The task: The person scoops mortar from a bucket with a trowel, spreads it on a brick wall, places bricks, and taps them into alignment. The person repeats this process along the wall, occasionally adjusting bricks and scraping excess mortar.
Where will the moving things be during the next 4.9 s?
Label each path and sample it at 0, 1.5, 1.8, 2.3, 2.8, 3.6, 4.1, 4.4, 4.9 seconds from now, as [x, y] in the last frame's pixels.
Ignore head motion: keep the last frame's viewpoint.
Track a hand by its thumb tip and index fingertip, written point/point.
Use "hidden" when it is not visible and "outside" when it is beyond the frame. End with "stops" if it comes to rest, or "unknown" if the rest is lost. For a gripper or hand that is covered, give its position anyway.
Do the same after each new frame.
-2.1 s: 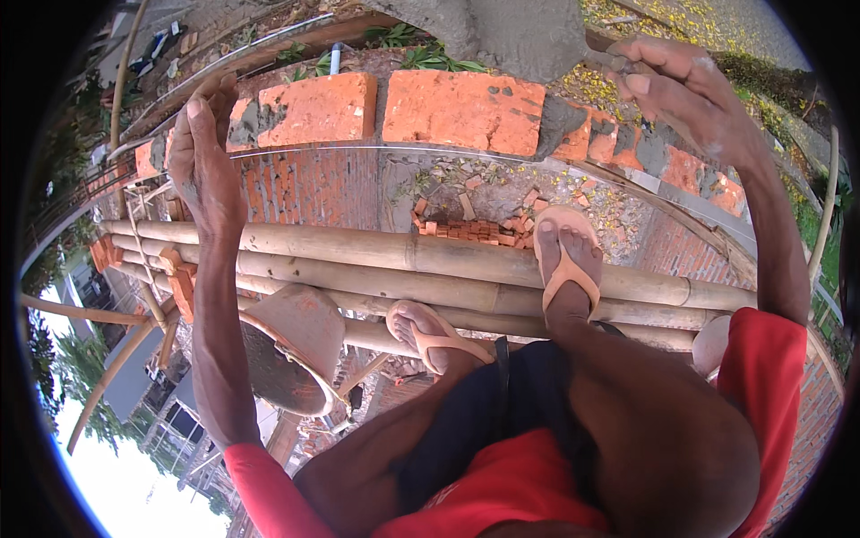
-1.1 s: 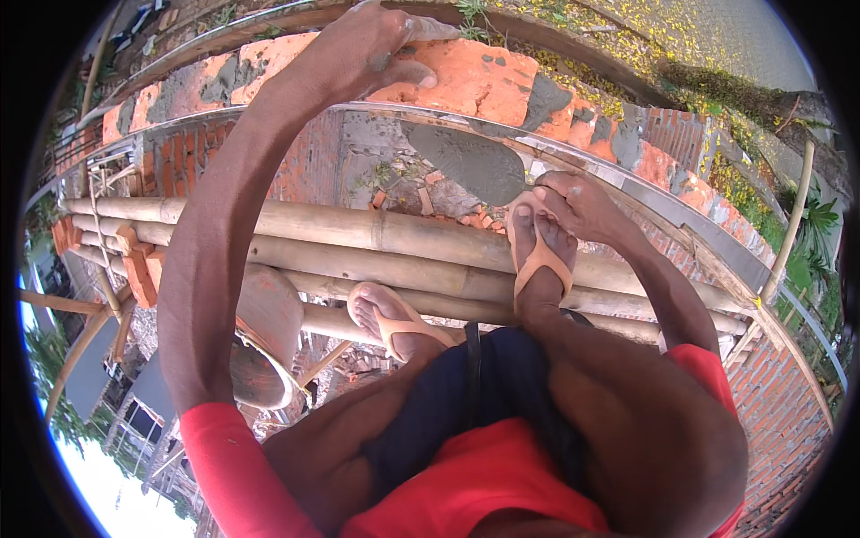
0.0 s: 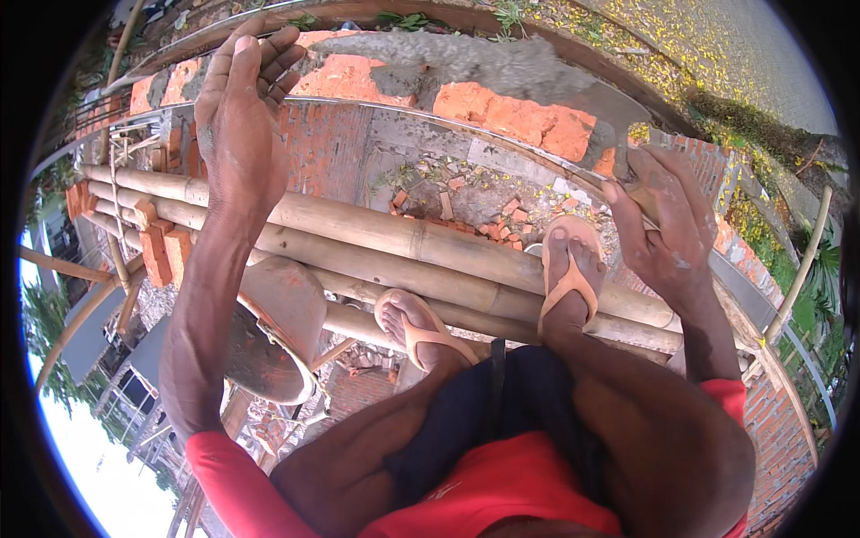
steel trowel with wooden handle: [558, 91] [623, 126] [640, 108] outside outside outside [588, 66] [563, 68] [543, 62]
left hand: [248, 39]/[266, 18] [382, 109]/[450, 113] [364, 104]/[436, 105] [364, 86]/[428, 84] [362, 92]/[419, 79] [372, 99]/[430, 73] [373, 109]/[435, 84] [369, 102]/[430, 77] [357, 104]/[409, 82]
right hand: [619, 191]/[632, 160] [668, 103]/[673, 93] [690, 91]/[700, 84] [639, 32]/[658, 23] outside outside [662, 87]/[679, 84] [645, 99]/[660, 93] [626, 105]/[647, 103]

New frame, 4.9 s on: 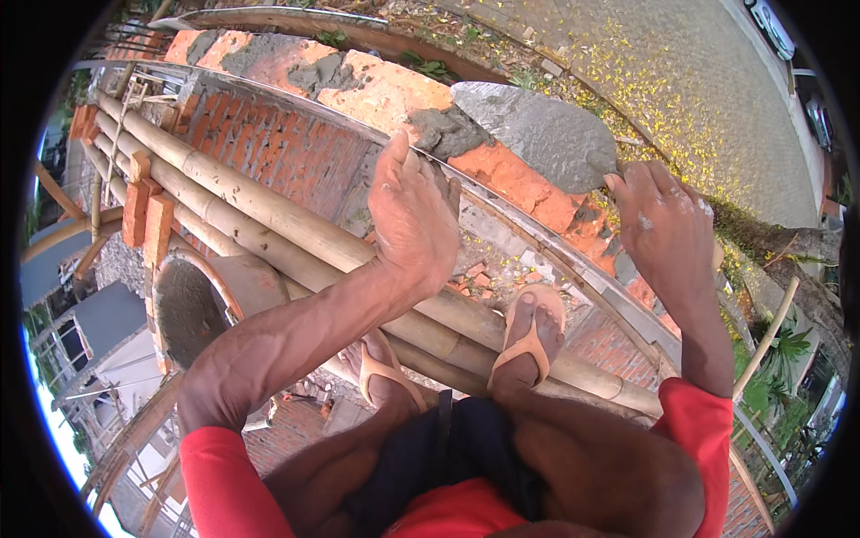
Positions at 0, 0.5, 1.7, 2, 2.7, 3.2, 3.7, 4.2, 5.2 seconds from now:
steel trowel with wooden handle: [554, 140] [517, 166] [577, 182] [549, 177] [525, 237] [534, 232] [565, 261] [583, 314] [637, 472]
left hand: [389, 133]/[432, 127] [400, 136]/[442, 118] [181, 262]/[202, 218] [124, 321]/[106, 302] [170, 372]/[172, 365] [193, 375]/[195, 364] [214, 358]/[218, 345] [283, 310]/[290, 294] [421, 279]/[419, 266]
right hand: [615, 190]/[633, 191] [588, 195]/[606, 196] [605, 180]/[623, 197] [592, 190]/[608, 197] [574, 319]/[580, 299] [538, 286]/[550, 277] [566, 298]/[580, 287] [572, 366]/[588, 355] [613, 466]/[604, 476]

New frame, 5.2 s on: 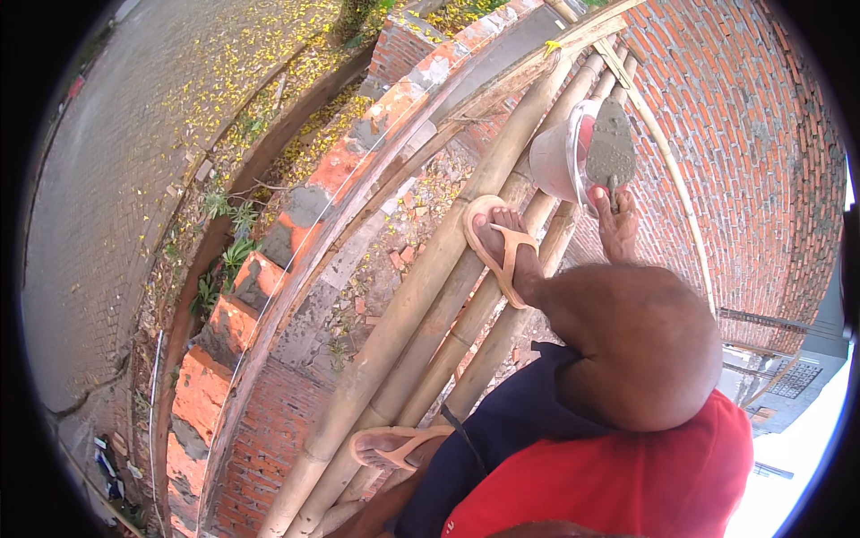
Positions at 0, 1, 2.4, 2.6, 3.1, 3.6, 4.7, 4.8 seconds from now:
steel trowel with wooden handle: [611, 155] hidden [627, 243] [624, 250] [629, 250] [595, 89] [262, 52] [236, 72]
red bucket with whitish crust: [567, 159] [582, 165] [583, 167] [581, 162] [575, 121] [504, 94] [458, 121] [463, 129]
clear plastic cup: hidden [600, 196] [591, 206] [578, 208] [571, 177] [503, 148] [479, 172] [471, 169]
left hand: [326, 422]/[324, 409] [391, 437]/[374, 418] [455, 57]/[436, 51] [485, 56]/[476, 58] [540, 180]/[515, 176] [477, 181]/[461, 150] [483, 245]/[417, 190] [496, 249]/[426, 201]
right hand: [593, 193]/[608, 198] [619, 192]/[609, 195] [614, 200]/[606, 199] [613, 209]/[602, 204] [617, 200]/[609, 190] [618, 119]/[610, 107] [335, 30]/[314, 37] [297, 53]/[281, 61]

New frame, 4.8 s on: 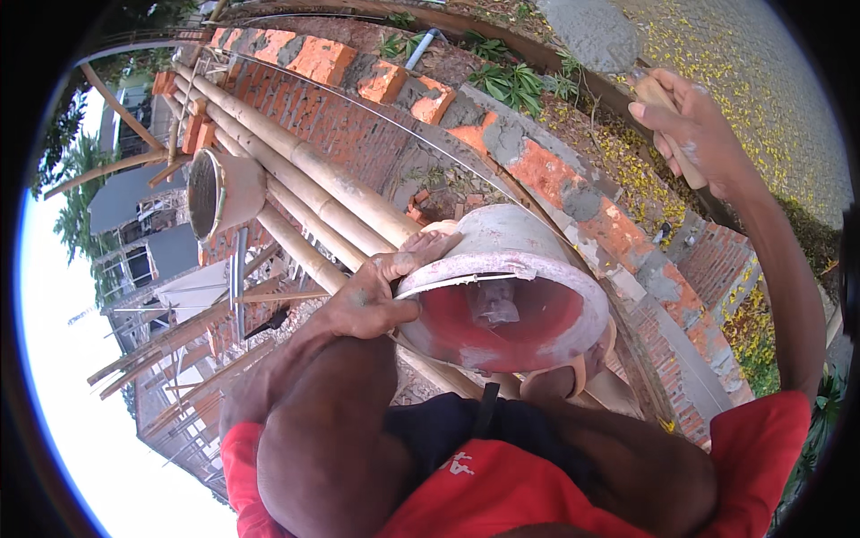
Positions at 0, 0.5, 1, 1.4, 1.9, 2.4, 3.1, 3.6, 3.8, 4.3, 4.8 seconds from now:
steel trowel with wooden handle: [602, 40] [584, 50] [307, 221] [314, 229] stops
red bucket with whitish crust: [501, 292] [402, 284] [371, 301] [379, 339] [362, 325] [389, 320] [398, 327] [394, 311] [393, 312] [381, 306] [401, 305]
clear plastic cup: [494, 303] [412, 288] [381, 290] [387, 339] [374, 313] [402, 335] [422, 279] [569, 163] [610, 216] [576, 254] [505, 323]
left hand: [410, 314]/[460, 252] [332, 340]/[321, 291] [338, 361]/[317, 329] [361, 399]/[338, 373] [348, 383]/[329, 355] [343, 379]/[327, 343] [345, 369]/[329, 331] [337, 364]/[322, 324] [336, 366]/[320, 328] [331, 347]/[326, 333] [332, 360]/[320, 310]
right hand: [637, 107]/[640, 95] [611, 94]/[615, 99] [376, 249]/[380, 220] [344, 206]/[336, 199] [361, 310]/[349, 293] [409, 326]/[392, 324] [465, 310]/[427, 246] [579, 203]/[591, 170] [619, 252]/[631, 220] [731, 416]/[747, 400] [549, 320]/[517, 286]

